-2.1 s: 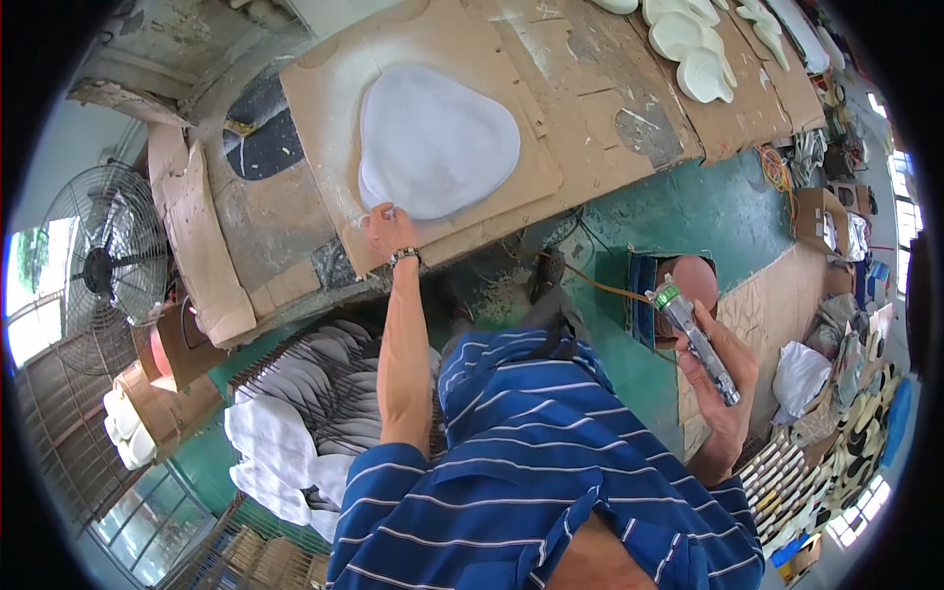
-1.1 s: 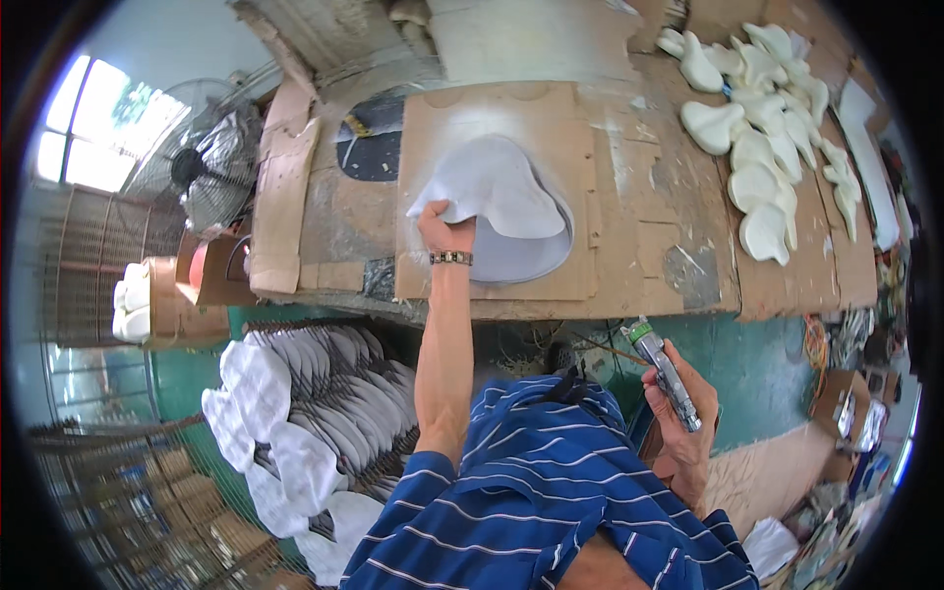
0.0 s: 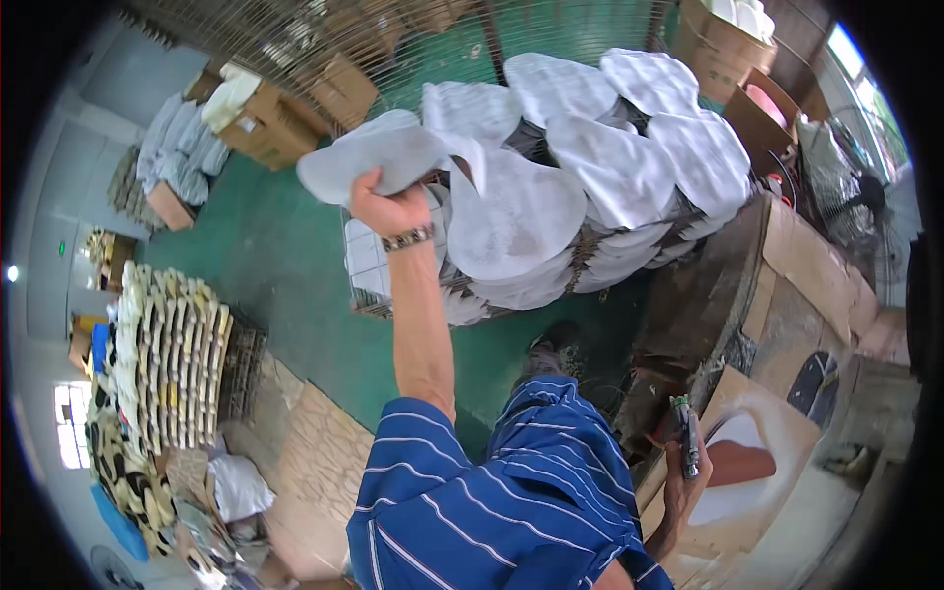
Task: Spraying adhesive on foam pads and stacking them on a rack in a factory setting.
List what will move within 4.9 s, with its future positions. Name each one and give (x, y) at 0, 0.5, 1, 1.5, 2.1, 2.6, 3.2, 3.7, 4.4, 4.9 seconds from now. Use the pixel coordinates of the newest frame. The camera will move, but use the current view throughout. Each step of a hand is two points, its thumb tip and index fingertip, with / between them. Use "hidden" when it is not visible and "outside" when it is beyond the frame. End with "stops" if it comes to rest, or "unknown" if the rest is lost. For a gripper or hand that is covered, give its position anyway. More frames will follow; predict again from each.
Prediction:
metal spray gun with green collar: (686, 434) (678, 398) (672, 380) (674, 385) (652, 474) (632, 533) (593, 526) (622, 550) (648, 585) outside
white saddle-shaped pad: (386, 156) (374, 224) (374, 224) (374, 224) (374, 224) hidden hidden hidden hidden hidden
white saddle-shaped pad: (733, 460) (733, 460) (733, 460) (733, 460) (733, 460) (733, 460) (735, 483) (742, 491) (753, 503) (753, 503)
hinged wire rack shelf: (494, 32) (494, 32) (494, 32) outside (585, 158) (742, 229) stops
left hand: (377, 173)/(376, 161) (401, 274)/(428, 272) (468, 42)/(450, 31) outside (579, 278)/(573, 231) (690, 397)/(698, 386) (717, 449)/(725, 443) (703, 448)/(720, 445) (600, 316)/(594, 309) (628, 326)/(629, 324)
right hand: (676, 445)/(696, 418) (665, 406)/(680, 377) (662, 394)/(677, 357) (667, 388)/(684, 370) (640, 477)/(666, 469) (620, 527)/(643, 537) (593, 518)/(602, 535) (618, 543)/(634, 558) (638, 573)/(661, 589) (623, 581)/outside

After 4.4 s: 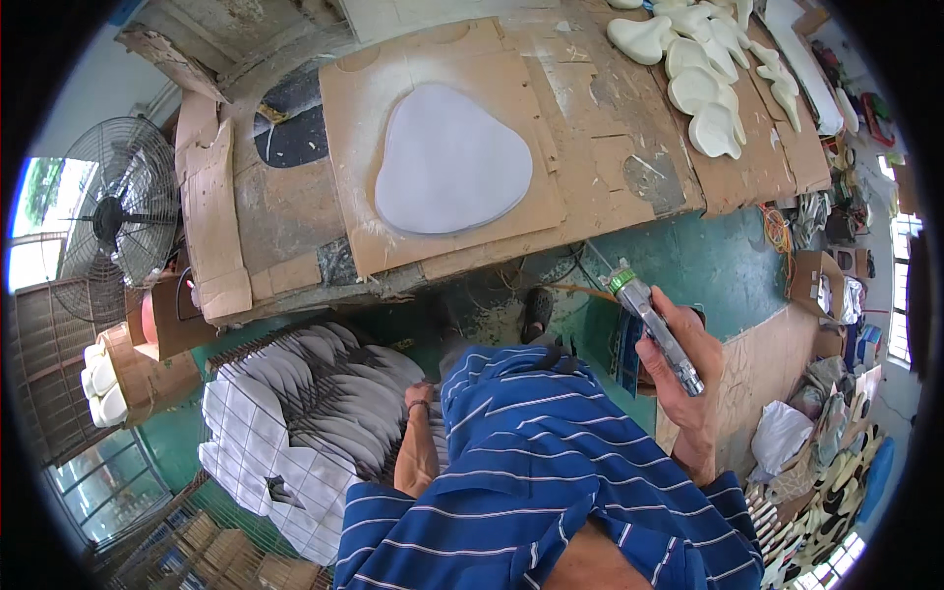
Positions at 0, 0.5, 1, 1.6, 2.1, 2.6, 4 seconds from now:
metal spray gun with green collar: (653, 324) (675, 330) (616, 311) (661, 320) (673, 345) (652, 374) (662, 348)
white saddle-shaped pad: (448, 162) (448, 162) (448, 162) (448, 162) (448, 162) (448, 162) (457, 101)
left hand: (430, 379)/(429, 382) (417, 347)/(414, 345) (421, 356)/(420, 354) (424, 350)/(424, 348) (426, 350)/(426, 347) (421, 326)/(420, 322) (393, 112)/(394, 91)
right hand: (640, 352)/(654, 294) (659, 357)/(673, 304) (609, 336)/(617, 275) (645, 342)/(662, 289) (653, 374)/(669, 318) (650, 394)/(658, 341) (650, 366)/(661, 322)

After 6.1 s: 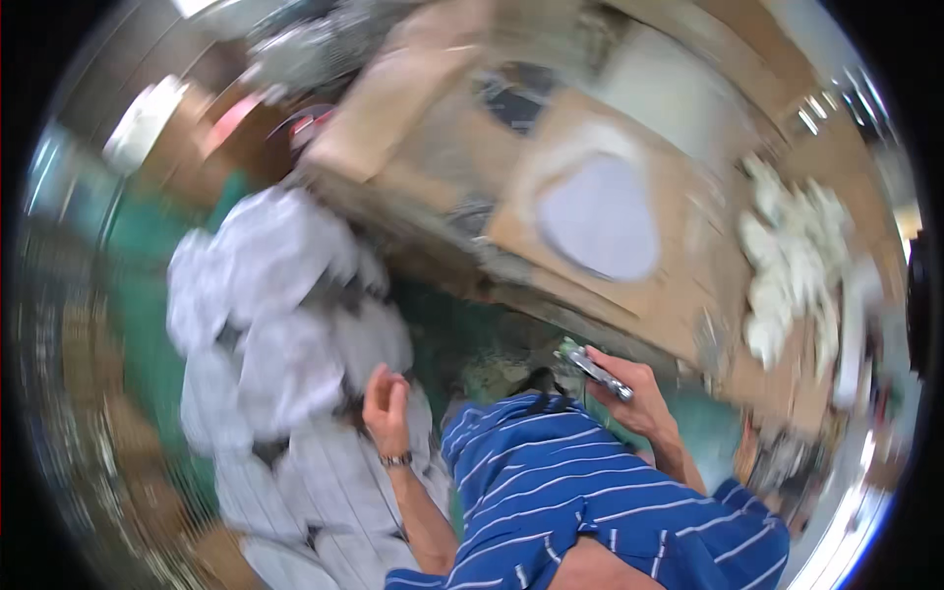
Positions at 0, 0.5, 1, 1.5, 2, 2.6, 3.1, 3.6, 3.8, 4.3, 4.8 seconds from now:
metal spray gun with green collar: (596, 372) (693, 382) (709, 369) (691, 338) (716, 366) (708, 401) (707, 405) (710, 428) (706, 421) (701, 401) (627, 362)
white saddle-shaped pad: (600, 217) (600, 217) (600, 217) (600, 217) (600, 217) (600, 217) (600, 217) (605, 223) (605, 222) (636, 212) (296, 385)
left hand: (393, 387)/(376, 370) (433, 391)/(432, 382) (438, 394)/(438, 393) (452, 322)/(451, 316) (433, 374)/(436, 374) (501, 282)/(503, 274) (535, 230)/(531, 219) (541, 227)/(540, 216) (541, 226)/(542, 214) (575, 183)/(586, 164) (268, 435)/(240, 389)
right hand: (598, 390)/(594, 350) (687, 392)/(706, 357) (701, 382)/(716, 351) (681, 359)/(701, 316) (705, 376)/(725, 344) (700, 426)/(718, 376) (693, 424)/(716, 385) (699, 438)/(721, 407) (699, 429)/(716, 405) (689, 411)/(704, 378) (626, 374)/(614, 340)

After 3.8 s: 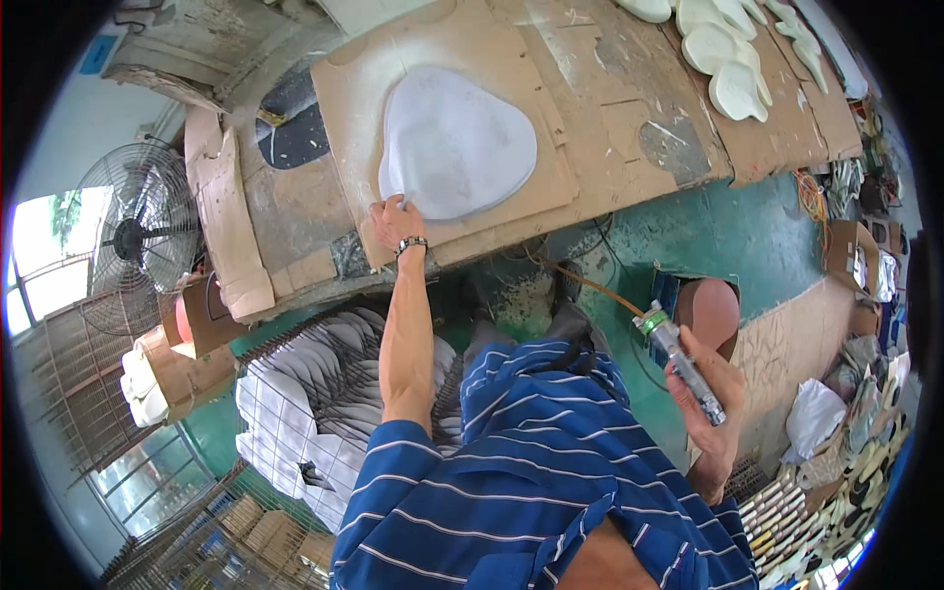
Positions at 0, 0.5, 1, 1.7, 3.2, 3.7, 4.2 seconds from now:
metal spray gun with green collar: (680, 363) (665, 333) (529, 359) (476, 394) (563, 322) (630, 312) (635, 360)
white saddle-shaped pad: (454, 143) (426, 160) (329, 520) (419, 557) stops
left hand: (406, 207)/(396, 197) (340, 216)/(335, 180) (346, 559)/(315, 547) (404, 462)/(393, 465) (447, 360)/(445, 354) (456, 367)/(454, 359) (453, 347)/(451, 339)
right hand: (674, 378)/(688, 330) (656, 351)/(652, 303) (536, 373)/(499, 344) (486, 408)/(455, 382) (569, 342)/(556, 289) (620, 319)/(625, 270) (628, 379)/(632, 326)

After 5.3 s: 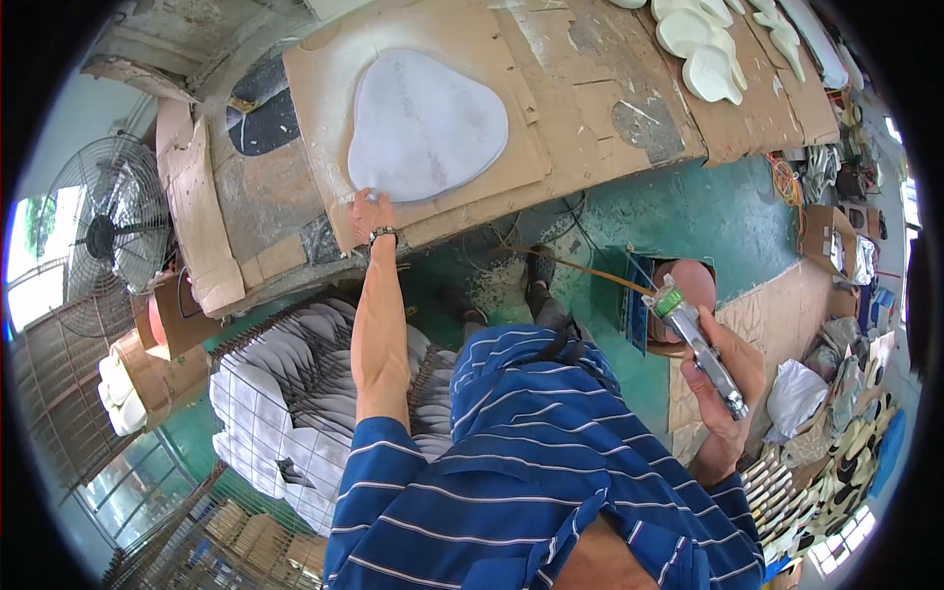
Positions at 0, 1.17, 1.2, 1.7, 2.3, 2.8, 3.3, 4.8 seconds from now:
metal spray gun with green collar: (696, 347) (619, 346) (616, 346) (444, 371) (402, 389) (557, 301) (640, 250) (643, 275)
white saddle-shaped pad: (423, 125) (215, 143) (187, 178) (265, 495) (238, 463) stops
left hand: (383, 198)/(368, 192) (155, 293)/(128, 265) (153, 342)/(123, 318) (269, 567)/(255, 565) (364, 521)/(379, 541) (355, 359)/(341, 351) (427, 369)/(424, 365) (417, 340)/(420, 335)
right hand: (683, 365)/(701, 309) (615, 368)/(596, 320) (612, 367)/(590, 322) (460, 379)/(418, 362) (421, 393)/(379, 380) (559, 326)/(553, 271) (631, 279)/(637, 216) (634, 289)/(638, 230)

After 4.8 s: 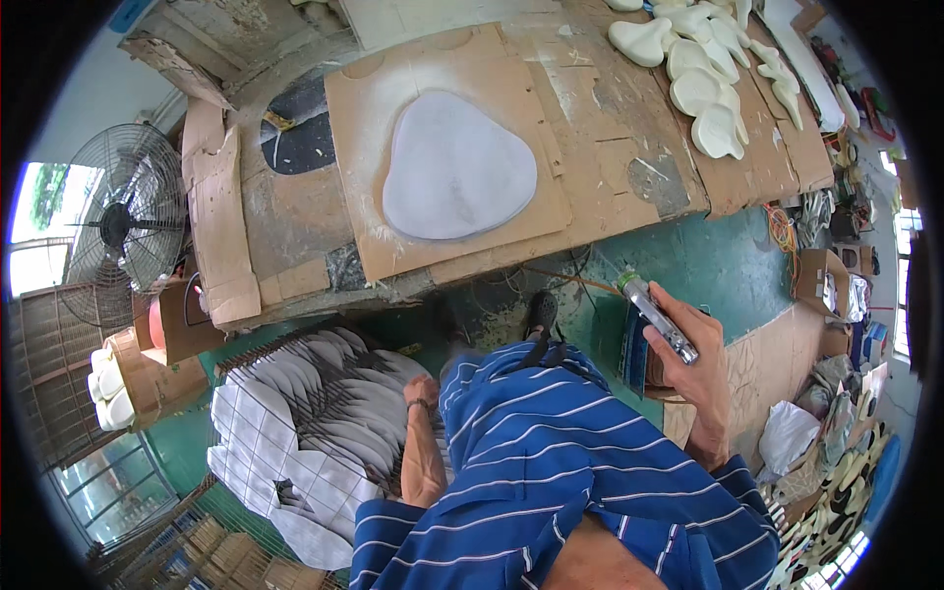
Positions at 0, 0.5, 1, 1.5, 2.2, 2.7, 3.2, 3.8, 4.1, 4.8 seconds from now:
metal spray gun with green collar: (656, 317) (651, 337) (664, 340) (667, 358) (619, 369) (633, 285) (514, 258) (351, 294) (335, 303) (271, 169)
white saddle-shaped pad: (454, 167) (454, 167) (454, 167) (454, 167) (459, 166) (339, 104) (202, 406) (214, 472) (250, 474) (250, 474)
left hand: (426, 374)/(429, 370) (425, 355)/(423, 348) (425, 365)/(429, 357) (407, 261)/(399, 253) (416, 216)/(414, 214) (282, 158)/(271, 145) (193, 461)/(173, 450) (226, 527)/(218, 518) (265, 521)/(277, 534) (207, 269)/(204, 272)
right hand: (648, 329)/(655, 280) (644, 359)/(651, 301) (664, 365)/(667, 305) (662, 376)/(672, 324) (610, 389)/(629, 334) (622, 303)/(621, 256) (522, 278)/(493, 241) (356, 304)/(338, 284) (344, 315)/(324, 297) (275, 186)/(270, 155)

